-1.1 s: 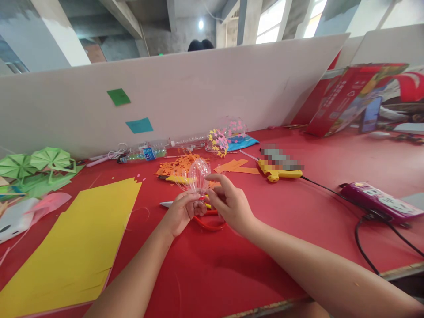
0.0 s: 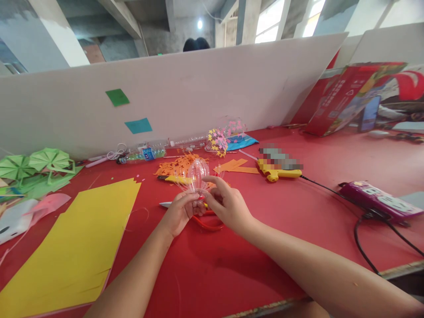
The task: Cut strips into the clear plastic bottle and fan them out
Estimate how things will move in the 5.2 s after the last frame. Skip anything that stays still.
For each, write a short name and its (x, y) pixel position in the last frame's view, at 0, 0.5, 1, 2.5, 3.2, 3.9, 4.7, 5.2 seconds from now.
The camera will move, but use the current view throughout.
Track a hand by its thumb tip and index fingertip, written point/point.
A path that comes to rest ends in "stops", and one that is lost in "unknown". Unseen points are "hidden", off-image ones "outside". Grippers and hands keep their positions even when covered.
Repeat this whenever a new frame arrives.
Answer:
clear plastic bottle top cut into strips: (198, 181) (198, 181) (194, 178) (200, 181) (201, 181) (196, 178) (183, 181) (182, 185)
left hand: (201, 196)/(203, 196) (200, 194)/(200, 196) (199, 193)/(201, 191) (203, 195)/(203, 193) (205, 196)/(205, 194) (198, 190)/(198, 191) (189, 184)/(185, 180) (189, 186)/(180, 181)
right hand: (205, 192)/(201, 183) (205, 197)/(200, 197) (204, 196)/(196, 193) (207, 193)/(202, 186) (208, 190)/(207, 193) (204, 199)/(199, 202) (215, 182)/(217, 184) (212, 187)/(213, 190)

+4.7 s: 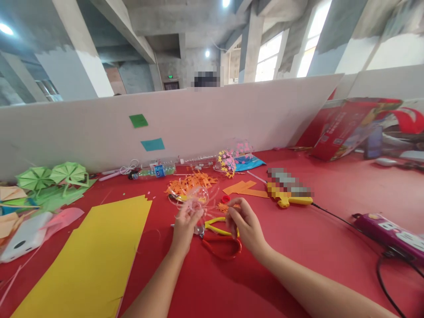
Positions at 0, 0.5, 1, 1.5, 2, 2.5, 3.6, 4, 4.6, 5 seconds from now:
right hand: (229, 207)/(230, 209) (225, 211)/(226, 215) (217, 216)/(218, 217) (219, 187)/(221, 195) (225, 194)/(226, 201) (213, 212)/(213, 207) (215, 212)/(214, 213) (227, 200)/(224, 206) (210, 214)/(206, 214) (205, 215)/(202, 219)

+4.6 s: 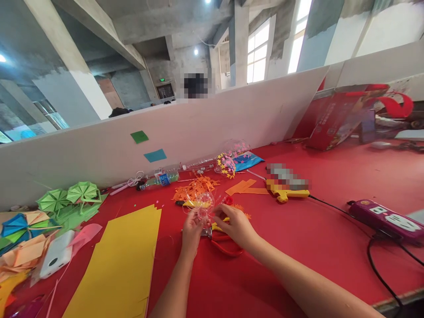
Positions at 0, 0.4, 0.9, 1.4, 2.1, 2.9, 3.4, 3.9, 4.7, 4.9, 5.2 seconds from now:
left hand: (208, 215)/(203, 209) (209, 216)/(204, 209) (208, 216)/(205, 208) (203, 214)/(201, 208) (209, 218)/(208, 211) (212, 219)/(211, 213) (209, 219)/(208, 212) stops
right hand: (215, 217)/(212, 218) (211, 219)/(209, 223) (212, 218)/(209, 221) (226, 208)/(218, 208) (214, 214)/(213, 215) (216, 213)/(218, 217) (211, 217)/(212, 222) (209, 219)/(211, 226) (210, 221)/(210, 220) (210, 221)/(210, 224) (208, 222)/(208, 227)

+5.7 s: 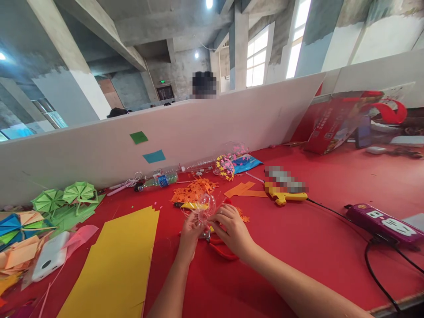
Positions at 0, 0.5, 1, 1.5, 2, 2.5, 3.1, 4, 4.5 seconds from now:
right hand: (209, 220)/(207, 224) (212, 222)/(210, 226) (218, 220)/(214, 223) (218, 216)/(213, 218) (209, 228)/(206, 230) (212, 222)/(209, 226) (210, 222)/(207, 226) (217, 219)/(212, 221) (214, 218)/(211, 217)

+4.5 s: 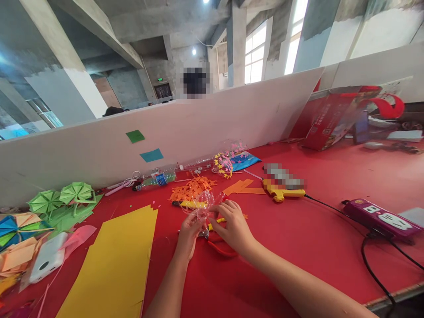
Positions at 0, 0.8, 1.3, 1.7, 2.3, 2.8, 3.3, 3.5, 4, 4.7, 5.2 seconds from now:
right hand: (212, 216)/(209, 215) (207, 220)/(205, 226) (208, 217)/(208, 220) (209, 218)/(207, 217) (218, 209)/(212, 213) (216, 210)/(215, 215) (210, 217)/(212, 218) (210, 218)/(211, 217) (207, 220)/(208, 222) (209, 214)/(209, 218) (210, 218)/(207, 217)

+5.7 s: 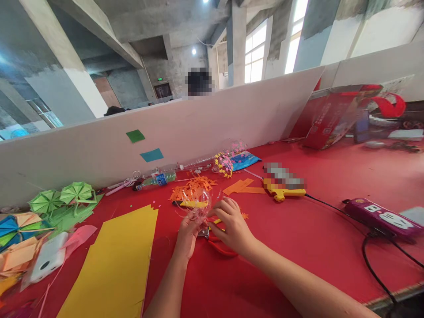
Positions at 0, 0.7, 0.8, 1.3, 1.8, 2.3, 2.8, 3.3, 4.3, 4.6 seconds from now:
right hand: (208, 219)/(207, 219) (206, 221)/(207, 229) (207, 219)/(206, 223) (209, 219)/(206, 215) (208, 218)/(205, 223) (212, 224)/(201, 219) (221, 211)/(212, 210) (213, 226)/(205, 225) (208, 223)/(204, 228) (204, 224)/(202, 231)

